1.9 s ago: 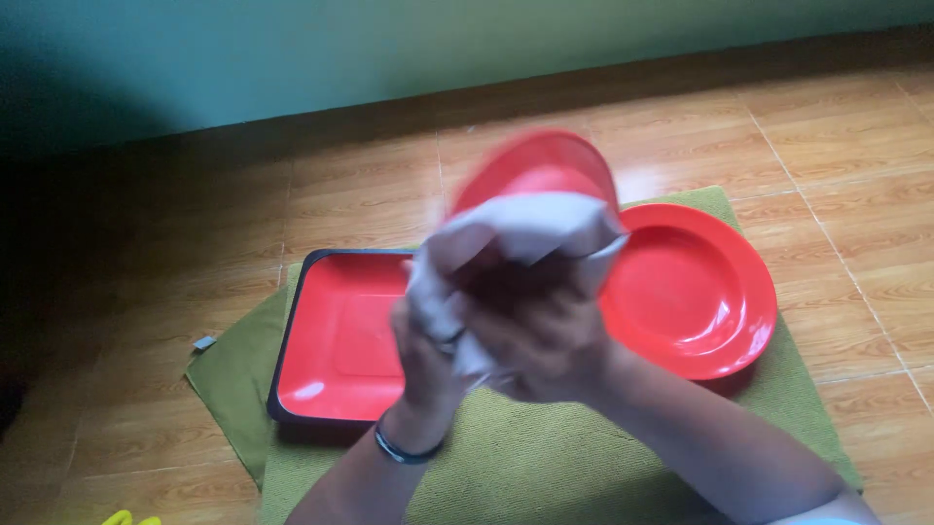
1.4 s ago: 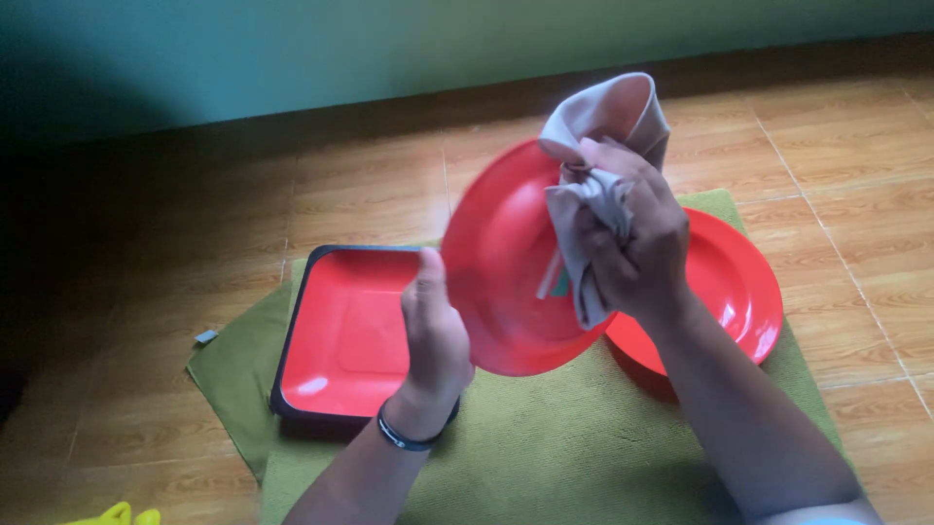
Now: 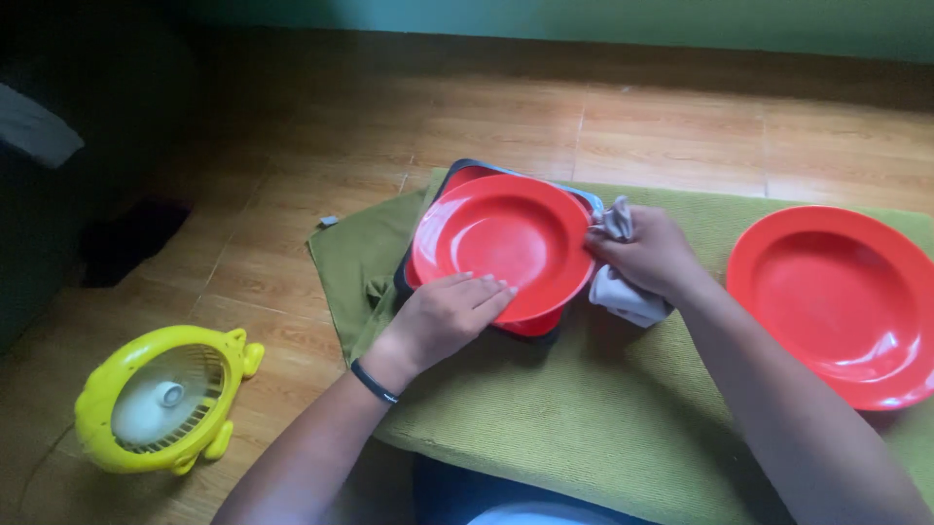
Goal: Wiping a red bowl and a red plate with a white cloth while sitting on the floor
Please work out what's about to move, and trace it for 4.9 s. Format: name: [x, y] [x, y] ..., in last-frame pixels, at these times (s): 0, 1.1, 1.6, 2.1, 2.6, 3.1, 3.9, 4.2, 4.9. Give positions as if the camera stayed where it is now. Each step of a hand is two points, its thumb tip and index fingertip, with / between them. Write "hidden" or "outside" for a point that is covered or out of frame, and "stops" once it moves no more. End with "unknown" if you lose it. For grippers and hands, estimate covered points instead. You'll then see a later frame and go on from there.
red round plate: [838, 306] [832, 287] [734, 166] [697, 160] [703, 135] [719, 132] [712, 164] [738, 202] [699, 156]
white cloth: [622, 265] [814, 261] [749, 185] [711, 194] [650, 218] [637, 222] [711, 197] [667, 217] [667, 218]
left hand: [507, 313]/[510, 291] [739, 255]/[738, 238] [594, 135]/[622, 135] [575, 129]/[599, 118] [564, 108]/[604, 115] [567, 120]/[606, 159] [575, 119]/[621, 133] [608, 145]/[648, 141] [571, 117]/[611, 129]
right hand: [588, 241]/[594, 239] [761, 257]/[818, 197] [679, 195]/[749, 122] [651, 224]/[667, 142] [611, 260]/[612, 180] [586, 272]/[592, 189] [635, 230]/[674, 139] [613, 260]/[630, 169] [613, 258]/[630, 172]

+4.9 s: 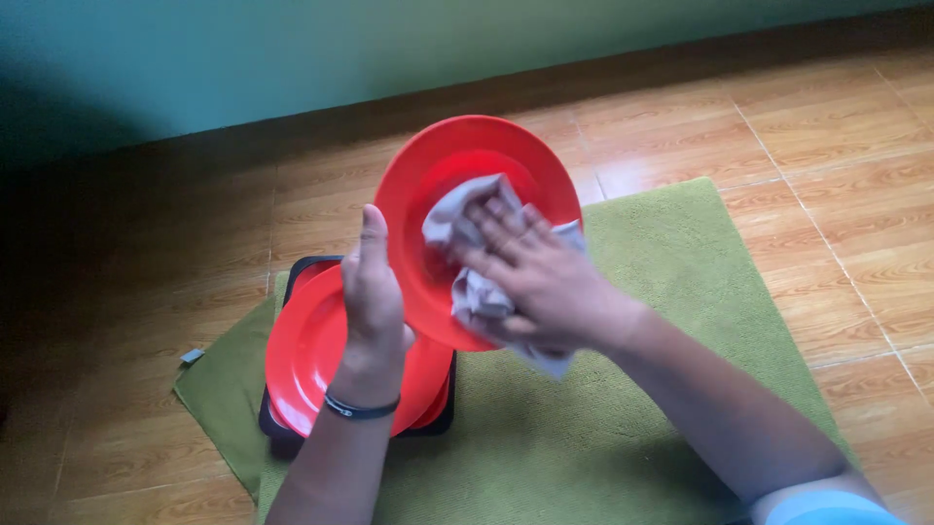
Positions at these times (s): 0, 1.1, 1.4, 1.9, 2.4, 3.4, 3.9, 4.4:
red round plate: [479, 233] [524, 275] [485, 240] [499, 227] [503, 234] [475, 220] [509, 230] [476, 206]
white cloth: [499, 268] [551, 218] [502, 276] [531, 238] [551, 232] [495, 269] [476, 289] [627, 247]
left hand: [369, 210]/[419, 202] [432, 216]/[472, 221] [371, 223]/[414, 205] [383, 218]/[436, 206] [391, 221]/[435, 207] [361, 212]/[410, 218] [386, 229]/[437, 251] [333, 192]/[368, 172]
right hand: [468, 322]/[452, 237] [500, 257]/[509, 174] [462, 323]/[453, 246] [493, 291]/[492, 209] [492, 266]/[507, 192] [480, 327]/[460, 254] [457, 374]/[434, 290] [554, 275]/[549, 248]

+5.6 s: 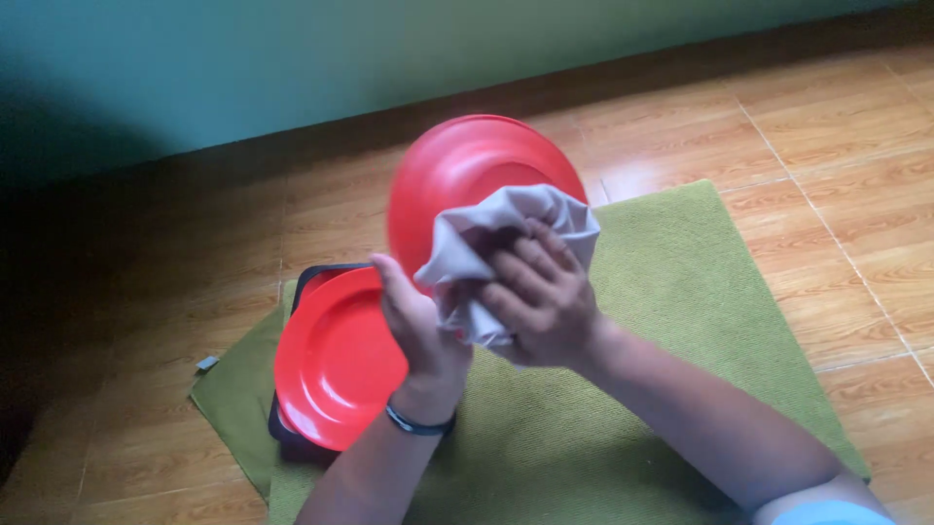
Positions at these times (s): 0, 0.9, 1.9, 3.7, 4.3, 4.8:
red round plate: [487, 223] [531, 247] [522, 235] [482, 226] [484, 223] [544, 261]
white cloth: [499, 255] [576, 199] [492, 264] [571, 216] [516, 244] [525, 247]
left hand: [383, 253]/[424, 250] [429, 250]/[467, 256] [420, 299]/[450, 271] [366, 232]/[410, 214] [369, 230]/[413, 213] [444, 286]/[479, 284]
right hand: [479, 335]/[474, 290] [536, 198]/[543, 188] [471, 342]/[460, 303] [571, 196]/[560, 178] [492, 286]/[501, 289] [495, 314]/[515, 282]

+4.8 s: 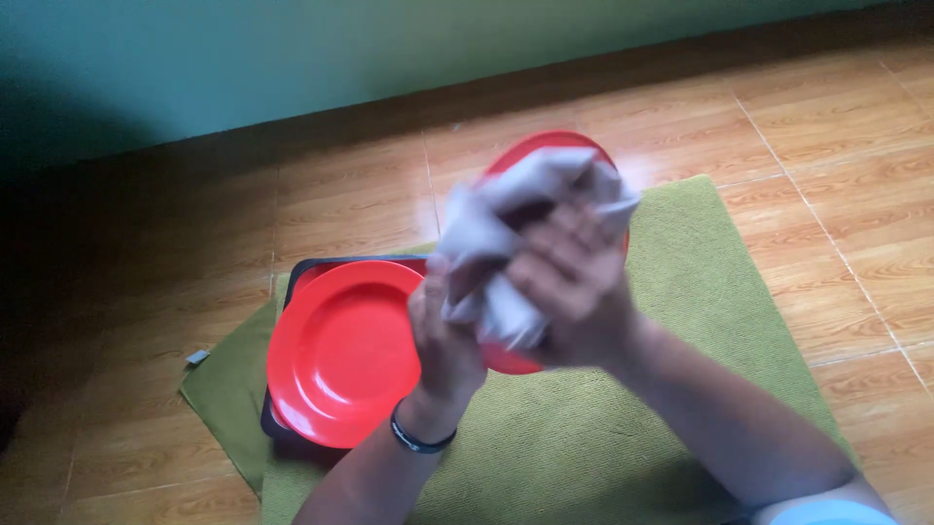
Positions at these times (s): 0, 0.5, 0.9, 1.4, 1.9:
red round plate: [540, 252] [506, 225] [509, 223] [536, 213] [426, 327]
white cloth: [522, 236] [574, 192] [490, 265] [626, 188] [528, 262]
left hand: [439, 277]/[475, 275] [395, 242]/[436, 226] [406, 255]/[455, 279] [470, 302]/[479, 290] [461, 419]/[445, 370]
right hand: [493, 304]/[512, 272] [546, 198]/[547, 179] [473, 329]/[467, 312] [562, 230]/[535, 238] [500, 284]/[493, 250]

